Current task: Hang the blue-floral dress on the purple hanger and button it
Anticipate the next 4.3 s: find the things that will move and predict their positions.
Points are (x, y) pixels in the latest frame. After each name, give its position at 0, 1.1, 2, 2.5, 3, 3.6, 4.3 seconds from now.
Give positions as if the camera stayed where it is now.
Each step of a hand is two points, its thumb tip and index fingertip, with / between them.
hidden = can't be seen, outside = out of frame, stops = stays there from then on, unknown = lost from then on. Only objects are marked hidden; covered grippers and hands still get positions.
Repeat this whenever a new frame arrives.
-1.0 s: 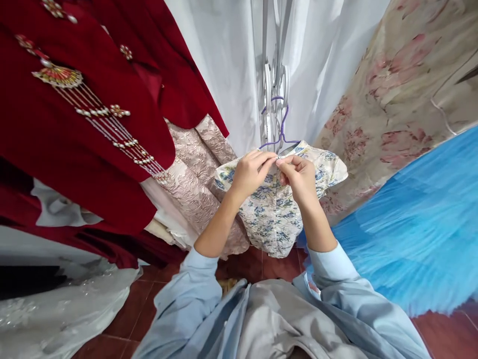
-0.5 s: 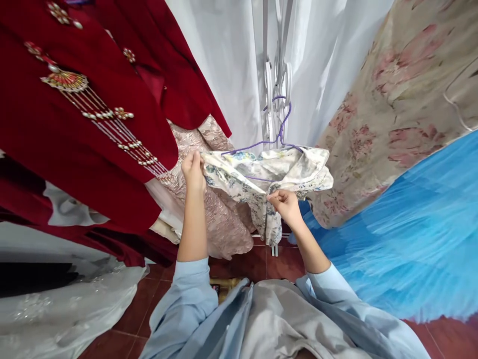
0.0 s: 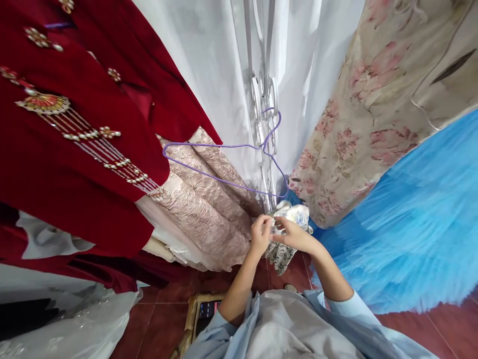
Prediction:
white dress with blue floral print: (288, 229) (276, 220) (265, 201) (270, 207) (266, 209) (268, 215) (261, 205)
left hand: (268, 220)/(270, 222) (231, 216)/(225, 219) (200, 179)/(202, 177) (208, 185)/(205, 185) (205, 197)/(198, 198) (214, 206)/(210, 211) (207, 185)/(192, 158)
right hand: (272, 233)/(273, 222) (320, 176)/(319, 181) (315, 175)/(312, 177) (324, 170)/(322, 172) (316, 170)/(316, 174) (314, 170)/(317, 176) (311, 172)/(314, 177)

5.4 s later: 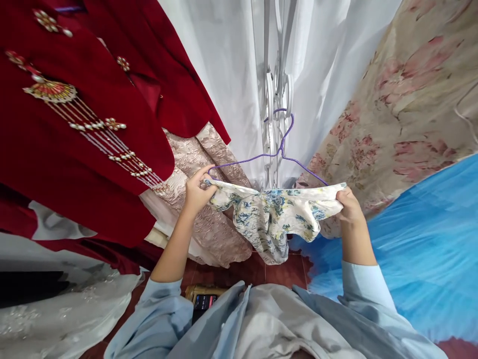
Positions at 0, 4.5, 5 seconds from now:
white dress with blue floral print: (273, 213) (270, 231) (284, 226)
right hand: (335, 191)/(327, 192) (300, 236)/(299, 223) (307, 235)/(319, 228)

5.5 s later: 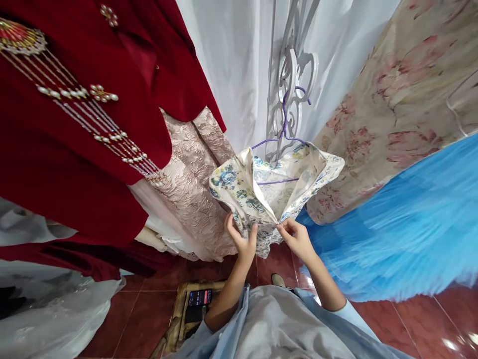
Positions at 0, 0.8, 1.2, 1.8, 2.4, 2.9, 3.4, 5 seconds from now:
white dress with blue floral print: (269, 207) (272, 196) (282, 195) (280, 198) (301, 204) (287, 196) (274, 207) (274, 191)
left hand: (260, 225)/(245, 214) (273, 225)/(272, 230) (303, 254)/(299, 245) (347, 327)/(345, 324) (292, 176)/(295, 164) (229, 137)/(229, 140) (232, 191)/(235, 196) (202, 178)/(204, 177)
right hand: (276, 225)/(281, 233) (283, 153)/(279, 166) (276, 149)/(280, 160) (297, 162)/(297, 166) (306, 167)/(299, 178) (280, 197)/(288, 205) (262, 228)/(264, 221) (317, 156)/(314, 162)

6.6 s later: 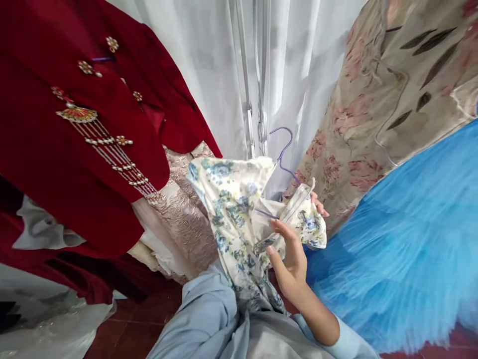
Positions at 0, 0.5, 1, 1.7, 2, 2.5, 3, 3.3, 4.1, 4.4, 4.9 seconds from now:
white dress with blue floral print: hidden (241, 232) (247, 218) (253, 214) (260, 215) (261, 216) (261, 223) (257, 219) (261, 218) (267, 238) (281, 280)
right hand: (269, 248)/(272, 225) (287, 241)/(285, 240) (253, 237)/(256, 241) (259, 240)/(263, 248) (261, 244)/(267, 256) (262, 175)/(263, 187) (262, 185)/(265, 194) (260, 188)/(263, 198) (254, 228)/(259, 234) (272, 251)/(274, 254) (291, 244)/(289, 247)

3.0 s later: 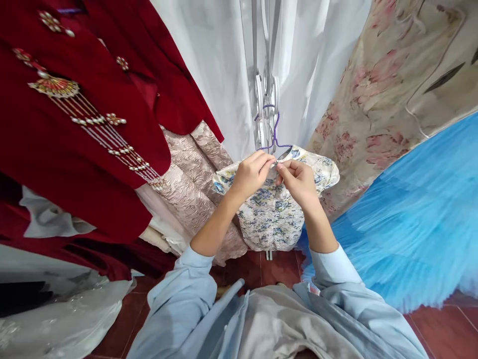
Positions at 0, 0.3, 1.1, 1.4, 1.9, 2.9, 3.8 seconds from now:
white dress with blue floral print: (273, 204) (268, 201) (269, 200) (276, 220) (293, 258) (324, 223) (263, 195)
left hand: (272, 160)/(276, 162) (269, 166)/(270, 167) (200, 177)/(202, 178) (236, 210)/(237, 211) (291, 247)/(288, 232) (289, 228)/(282, 229) (195, 171)/(201, 171)
right hand: (273, 165)/(276, 175) (272, 168)/(274, 179) (263, 210)/(268, 215) (280, 231)/(282, 234) (302, 224)/(300, 227) (350, 195)/(356, 199) (297, 163)/(302, 167)

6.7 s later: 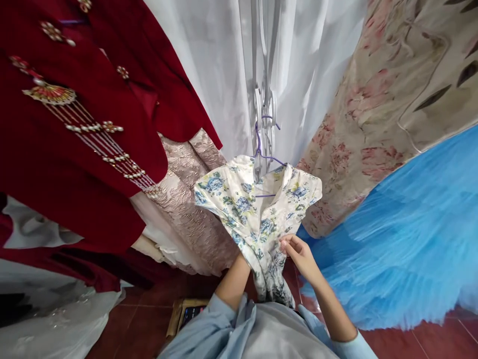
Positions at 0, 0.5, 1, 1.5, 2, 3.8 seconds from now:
white dress with blue floral print: (260, 219) (258, 208) (261, 205) (262, 209) (264, 210) (289, 203)
right hand: (282, 242)/(280, 245) (258, 226)/(262, 234) (260, 227)/(264, 234) (257, 229)/(260, 239) (260, 170)/(263, 179) (266, 248)/(266, 223)

